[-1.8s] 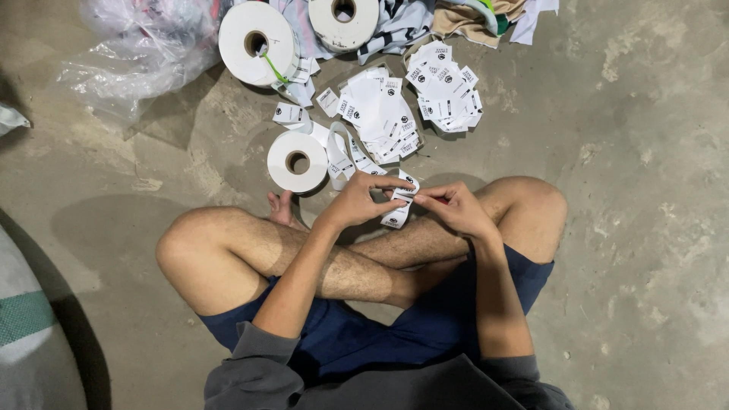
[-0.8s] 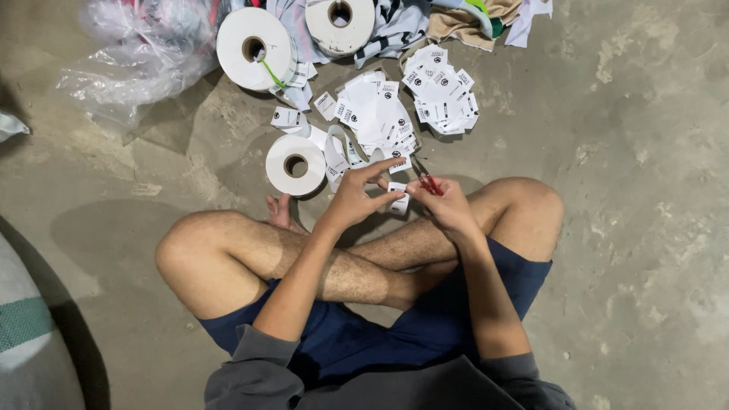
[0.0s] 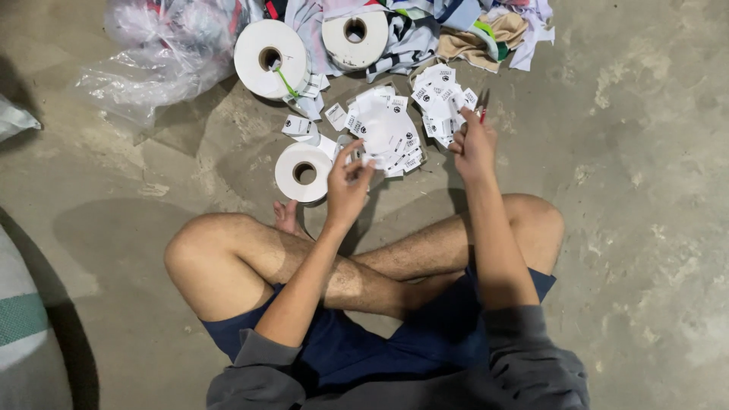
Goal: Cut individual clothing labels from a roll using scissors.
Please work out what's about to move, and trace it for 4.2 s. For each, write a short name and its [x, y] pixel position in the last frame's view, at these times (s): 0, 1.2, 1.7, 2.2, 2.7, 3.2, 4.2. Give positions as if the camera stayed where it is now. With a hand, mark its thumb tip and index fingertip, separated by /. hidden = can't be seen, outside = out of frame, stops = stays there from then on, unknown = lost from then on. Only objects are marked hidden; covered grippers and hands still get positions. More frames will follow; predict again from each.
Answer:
red thread snips: [483, 108] [454, 179] [442, 184] [429, 187] [425, 191] [439, 199] [432, 204]
white printed label strip: [355, 157] [406, 180] [401, 191] [392, 190] [397, 185] [400, 190] [403, 195]
left hand: [376, 164]/[364, 138] [409, 192]/[402, 155] [398, 183]/[399, 162] [392, 177]/[387, 153] [399, 194]/[400, 171] [401, 200]/[404, 178] [403, 207]/[410, 187]
right hand: [462, 109]/[465, 123] [424, 172]/[436, 187] [406, 195]/[438, 203] [399, 203]/[429, 207] [432, 187]/[421, 199] [429, 197]/[424, 192] [422, 205]/[416, 196]

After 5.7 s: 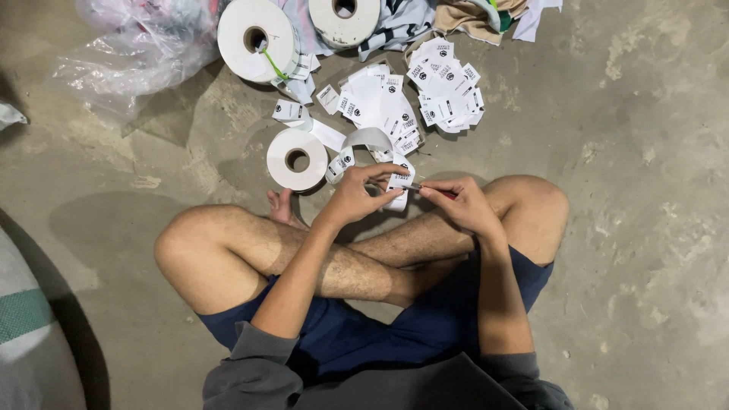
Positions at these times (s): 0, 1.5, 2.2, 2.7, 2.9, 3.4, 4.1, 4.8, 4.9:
red thread snips: [426, 189] [426, 191] [423, 193] [420, 193] [421, 193] [442, 180] [428, 113] [473, 162] [475, 165]
white printed label strip: [399, 183] [401, 184] [404, 186] [405, 186] [406, 186] [396, 161] [330, 134] [424, 174] [424, 176]
cut white clothing label: hidden hidden hidden hidden hidden [393, 190] [404, 135] hidden hidden
left hand: [399, 194]/[406, 172] [401, 198]/[409, 175] [406, 200]/[413, 177] [407, 201]/[415, 177] [406, 201]/[414, 177] [397, 188]/[400, 157] [326, 132]/[318, 118] [424, 193]/[417, 151] [425, 197]/[411, 141]
right hand: [421, 190]/[414, 183] [419, 193]/[412, 184] [415, 194]/[407, 189] [414, 195]/[406, 190] [413, 193]/[406, 191] [425, 174]/[421, 181] [408, 121]/[416, 137] [437, 163]/[460, 176] [432, 167]/[459, 179]

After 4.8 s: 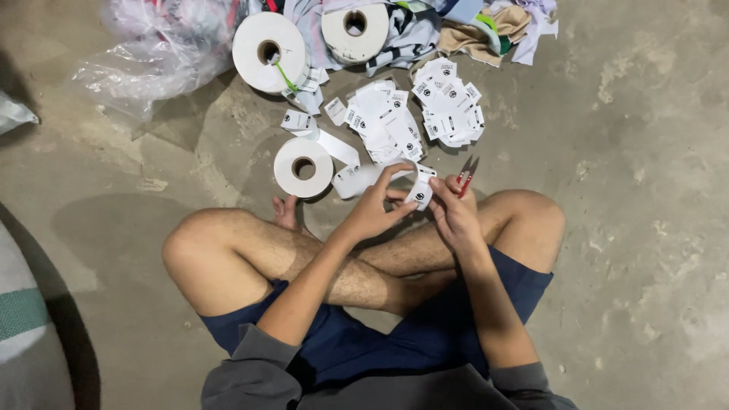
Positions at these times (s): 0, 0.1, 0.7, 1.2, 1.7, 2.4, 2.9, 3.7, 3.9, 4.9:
red thread snips: [466, 178] [469, 180] [436, 187] [437, 196] [431, 204] [428, 207] [424, 207] [424, 208] [437, 194] [480, 150]
white printed label strip: [419, 187] [420, 189] [396, 195] [398, 194] [401, 201] [403, 203] [404, 203] [408, 201] [401, 178] [372, 174]
left hand: [419, 205]/[413, 165] [420, 209]/[407, 156] [403, 189]/[403, 166] [398, 200]/[400, 177] [403, 208]/[409, 187] [405, 212]/[413, 191] [408, 213]/[417, 191] [409, 217]/[418, 192] [403, 206]/[406, 171] [388, 178]/[396, 165]
right hand: [432, 178]/[454, 191] [427, 181]/[453, 193] [403, 198]/[431, 204] [429, 196]/[422, 189] [419, 205]/[415, 195] [416, 208]/[414, 197] [411, 208]/[408, 201] [411, 209]/[406, 210] [422, 191]/[418, 191] [471, 140]/[461, 154]

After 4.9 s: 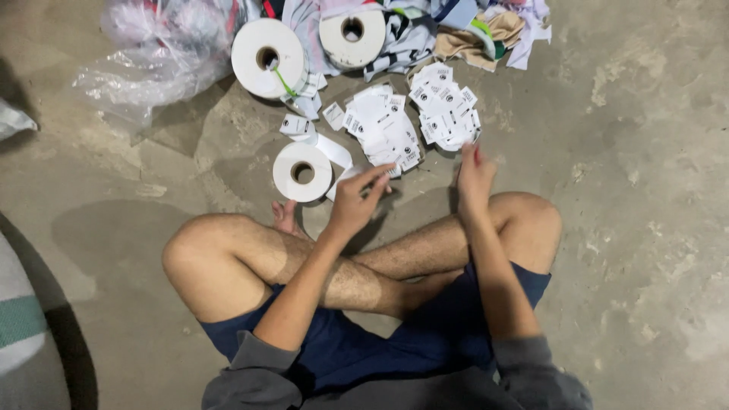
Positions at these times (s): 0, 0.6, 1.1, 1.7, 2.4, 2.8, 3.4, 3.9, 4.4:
red thread snips: [476, 153] [453, 194] [428, 195] [428, 212] [425, 216] [424, 216] [432, 207] [455, 179] [485, 144]
white printed label strip: [370, 177] [410, 201] [395, 189] [403, 200] [406, 204] [408, 205] [402, 184] [350, 167] [387, 181]
cut white clothing label: hidden hidden hidden hidden hidden hidden [397, 215] [416, 186] hidden
left hand: [386, 180]/[393, 168] [405, 206]/[408, 173] [396, 200]/[394, 168] [406, 215]/[414, 183] [407, 220]/[416, 190] [408, 222]/[418, 192] [399, 213]/[404, 174] [381, 176]/[380, 154] [390, 184]/[385, 154]
right hand: [467, 143]/[457, 157] [411, 205]/[446, 212] [430, 195]/[419, 209] [414, 213]/[412, 204] [414, 215]/[409, 207] [413, 216]/[406, 210] [419, 205]/[411, 207] [433, 177]/[433, 183] [471, 139]/[468, 148]

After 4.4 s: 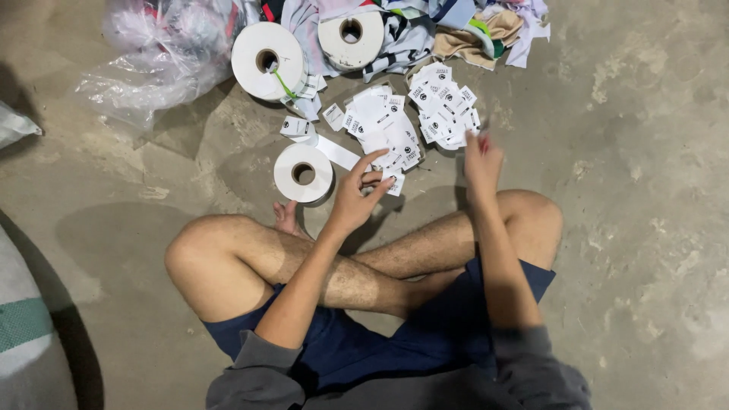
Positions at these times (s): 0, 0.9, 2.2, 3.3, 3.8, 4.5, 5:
red thread snips: [485, 141] [424, 201] [437, 190] [434, 208] [429, 213] stops
white printed label strip: [387, 179] [390, 192] [405, 195] [400, 199] [404, 203] stops
left hand: [390, 182]/[385, 152] [391, 189]/[391, 159] [403, 202]/[405, 173] [399, 209]/[406, 181] [401, 216]/[412, 189] stops
right hand: [471, 136]/[468, 145] [395, 207]/[397, 207] [414, 193]/[416, 197] [420, 208]/[414, 205] [419, 212]/[412, 204] stops

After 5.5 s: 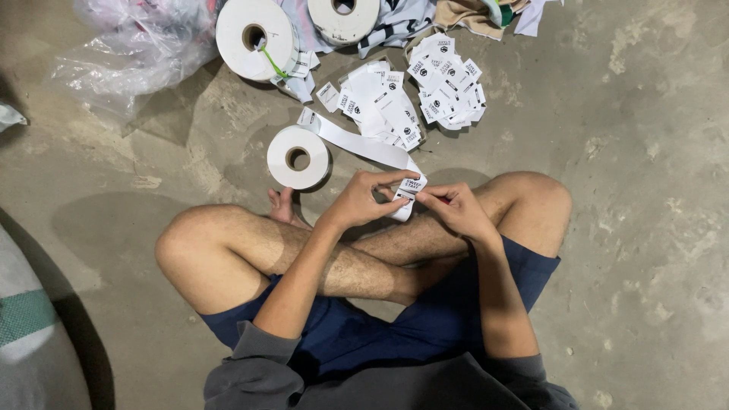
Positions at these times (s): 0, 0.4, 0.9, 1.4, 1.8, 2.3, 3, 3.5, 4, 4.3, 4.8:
red thread snips: [424, 196] [421, 196] [439, 174] [430, 109] [413, 100] [466, 167] [431, 174] [427, 173] [432, 189] [428, 191] [426, 194]
white printed label strip: [410, 188] [411, 186] [399, 153] [386, 196] [399, 181] [428, 180] [399, 191] [385, 170] [393, 189] [396, 192] [398, 194]
cut white clothing label: hidden hidden [407, 184] [407, 126] [393, 112] hidden hidden hidden hidden hidden hidden
left hand: [405, 203]/[417, 175] [405, 203]/[418, 172] [406, 194]/[401, 149] [409, 233]/[408, 234] [402, 198]/[410, 182] [395, 178]/[397, 181] [397, 177]/[398, 164] [384, 177]/[384, 153] [393, 192]/[398, 166] [395, 197]/[404, 171] [398, 200]/[408, 176]
right hand: [415, 196]/[406, 195] [414, 196]/[406, 194] [416, 177]/[419, 183] [415, 120]/[422, 134] [399, 100]/[403, 123] [424, 169]/[456, 181] [399, 186]/[429, 194] [426, 172]/[420, 184] [420, 189]/[414, 182] [415, 194]/[408, 182] [413, 197]/[405, 187]

